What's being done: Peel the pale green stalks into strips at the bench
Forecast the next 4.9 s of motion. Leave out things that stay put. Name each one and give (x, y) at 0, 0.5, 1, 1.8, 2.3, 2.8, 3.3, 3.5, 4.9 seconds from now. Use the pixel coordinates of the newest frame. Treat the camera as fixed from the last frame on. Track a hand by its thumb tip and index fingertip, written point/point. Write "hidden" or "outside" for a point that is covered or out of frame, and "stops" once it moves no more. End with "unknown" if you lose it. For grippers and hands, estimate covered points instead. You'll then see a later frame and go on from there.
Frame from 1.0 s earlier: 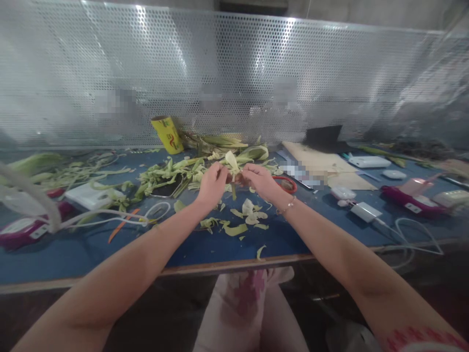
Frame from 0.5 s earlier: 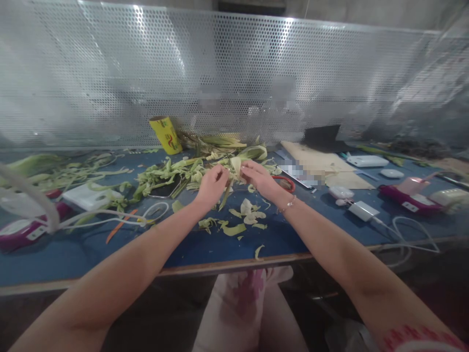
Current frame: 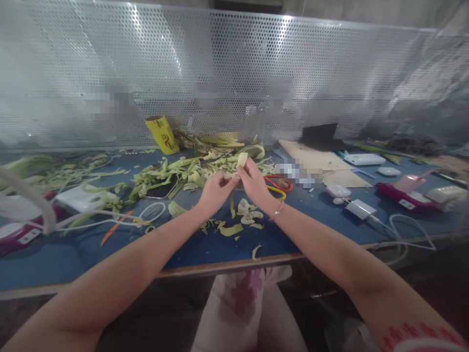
pale green husk piece: (239, 172) (242, 174) (240, 176) (228, 177) (229, 175) (228, 173) (229, 166) (230, 166) (233, 167)
left hand: (237, 177)/(230, 184) (243, 183)/(232, 187) (242, 182)/(237, 185) (223, 169)/(220, 181) (225, 170)/(220, 180) (220, 163)/(219, 176) (228, 168)/(224, 178) (229, 169)/(224, 179) (227, 175)/(222, 175)
right hand: (237, 167)/(239, 171) (243, 163)/(247, 173) (242, 158)/(243, 168) (230, 178)/(229, 172) (235, 175)/(233, 168) (234, 172)/(235, 167) (229, 171)/(233, 172) (231, 170)/(234, 175) (234, 168)/(240, 172)

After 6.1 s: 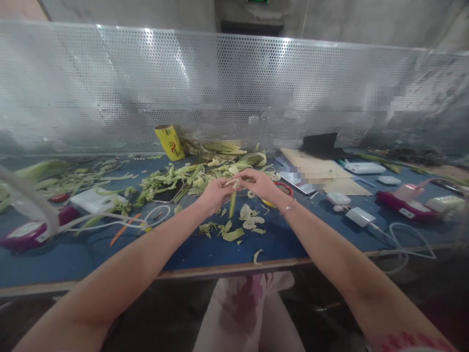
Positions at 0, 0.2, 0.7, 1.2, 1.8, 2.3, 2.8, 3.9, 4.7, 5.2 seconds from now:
pale green husk piece: (236, 187) (236, 187) (236, 186) (233, 185) (233, 177) (228, 177) (233, 182) (230, 178) (235, 177) (236, 182)
left hand: (241, 189)/(239, 185) (242, 189)/(239, 186) (244, 191)/(240, 184) (237, 176)/(235, 185) (223, 168)/(232, 180) (226, 170)/(221, 184) (230, 172)/(227, 189) (225, 174)/(225, 184) (237, 183)/(230, 184) (238, 190)/(236, 189)
right hand: (237, 182)/(233, 180) (238, 182)/(234, 180) (237, 177)/(235, 179) (236, 179)/(232, 175) (238, 179)/(236, 170) (236, 184)/(231, 176) (238, 181)/(241, 179) (237, 175)/(246, 177) (239, 174)/(248, 178) (237, 176)/(241, 180)

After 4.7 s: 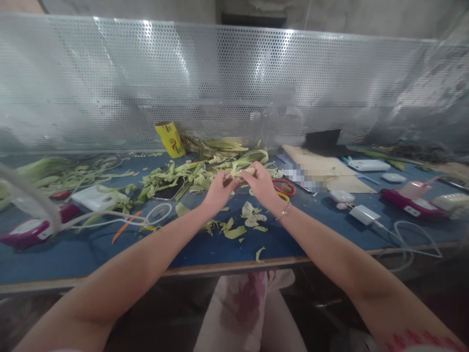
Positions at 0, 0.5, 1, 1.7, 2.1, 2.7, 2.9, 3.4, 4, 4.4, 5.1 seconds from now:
pale green husk piece: (237, 174) (238, 180) (242, 179) (237, 177) (236, 176) (241, 174) (240, 179) (240, 179) (236, 178) (238, 184) (239, 184)
left hand: (239, 180)/(231, 181) (240, 187)/(237, 186) (244, 191)/(239, 188) (233, 175)/(229, 186) (227, 173)/(228, 182) (229, 180)/(232, 173) (240, 187)/(240, 182) (239, 183)/(238, 179) (235, 180)/(230, 173) (236, 190)/(238, 181) (246, 191)/(242, 186)
right hand: (241, 171)/(250, 175) (239, 173)/(242, 177) (245, 169)/(248, 173) (240, 172)/(243, 174) (240, 169)/(244, 172) (247, 163)/(252, 167) (243, 166)/(247, 171) (248, 163)/(252, 168) (238, 180)/(238, 164) (236, 192)/(235, 166) (240, 179)/(239, 175)

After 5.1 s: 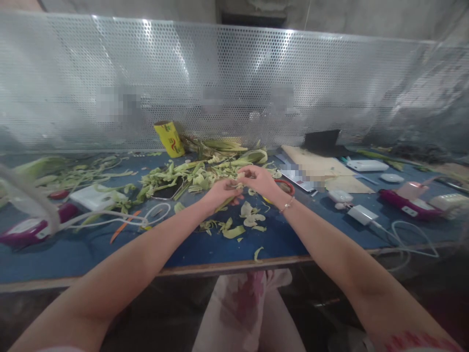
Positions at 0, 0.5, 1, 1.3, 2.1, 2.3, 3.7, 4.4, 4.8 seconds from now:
pale green husk piece: (238, 184) (241, 182) (240, 174) (241, 174) (236, 174) (236, 175) (237, 175) (239, 180) (237, 180)
left hand: (245, 191)/(241, 186) (244, 189)/(240, 185) (237, 181)/(237, 179) (237, 178)/(239, 180) (234, 175)/(232, 189) (233, 177)/(235, 183) (237, 179)/(234, 180) (244, 189)/(242, 187) (242, 184)/(239, 191)
right hand: (238, 179)/(238, 175) (242, 171)/(247, 173) (250, 164)/(247, 161) (240, 179)/(239, 166) (243, 175)/(239, 174) (242, 176)/(238, 177) (244, 168)/(245, 176) (239, 183)/(235, 177) (238, 187)/(235, 179)

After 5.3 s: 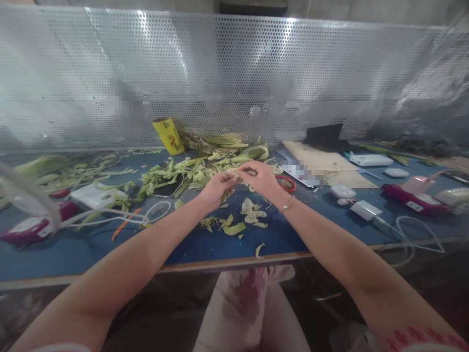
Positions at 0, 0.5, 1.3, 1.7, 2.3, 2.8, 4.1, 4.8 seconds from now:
pale green husk piece: (236, 174) (235, 175) (240, 175) (239, 176) (238, 179) (241, 176) (227, 177) (235, 182)
left hand: (242, 179)/(239, 181) (242, 179)/(238, 181) (242, 176)/(238, 186) (244, 180)/(237, 188) (236, 173)/(242, 185) (236, 175)/(239, 184) (219, 168)/(224, 177) (230, 171)/(231, 177)
right hand: (241, 173)/(237, 173) (236, 173)/(235, 174) (237, 184)/(231, 166) (237, 181)/(233, 162) (239, 174)/(238, 176) (243, 168)/(242, 171) (235, 184)/(237, 186) (237, 176)/(240, 177)

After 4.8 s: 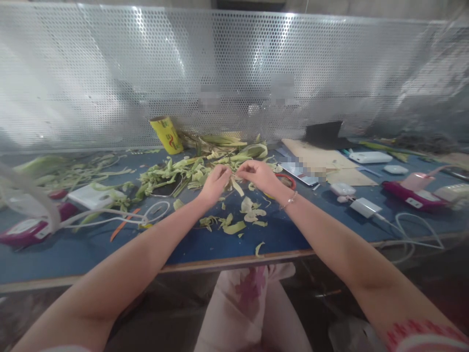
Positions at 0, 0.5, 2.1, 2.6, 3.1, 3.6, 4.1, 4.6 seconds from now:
pale green husk piece: (234, 181) (230, 179) (228, 166) (229, 171) (230, 171) (229, 172) (238, 170) (221, 175)
left hand: (230, 170)/(230, 176) (230, 171)/(227, 182) (227, 168)/(229, 181) (224, 164)/(223, 176) (224, 166)/(224, 176) (222, 164)/(219, 177) (232, 176)/(232, 171) (226, 169)/(226, 178)
right hand: (236, 174)/(239, 176) (234, 179)/(239, 180) (234, 175)/(235, 180) (233, 172)/(233, 179) (235, 167)/(235, 175) (234, 168)/(237, 176) (240, 167)/(244, 176) (228, 183)/(230, 191)

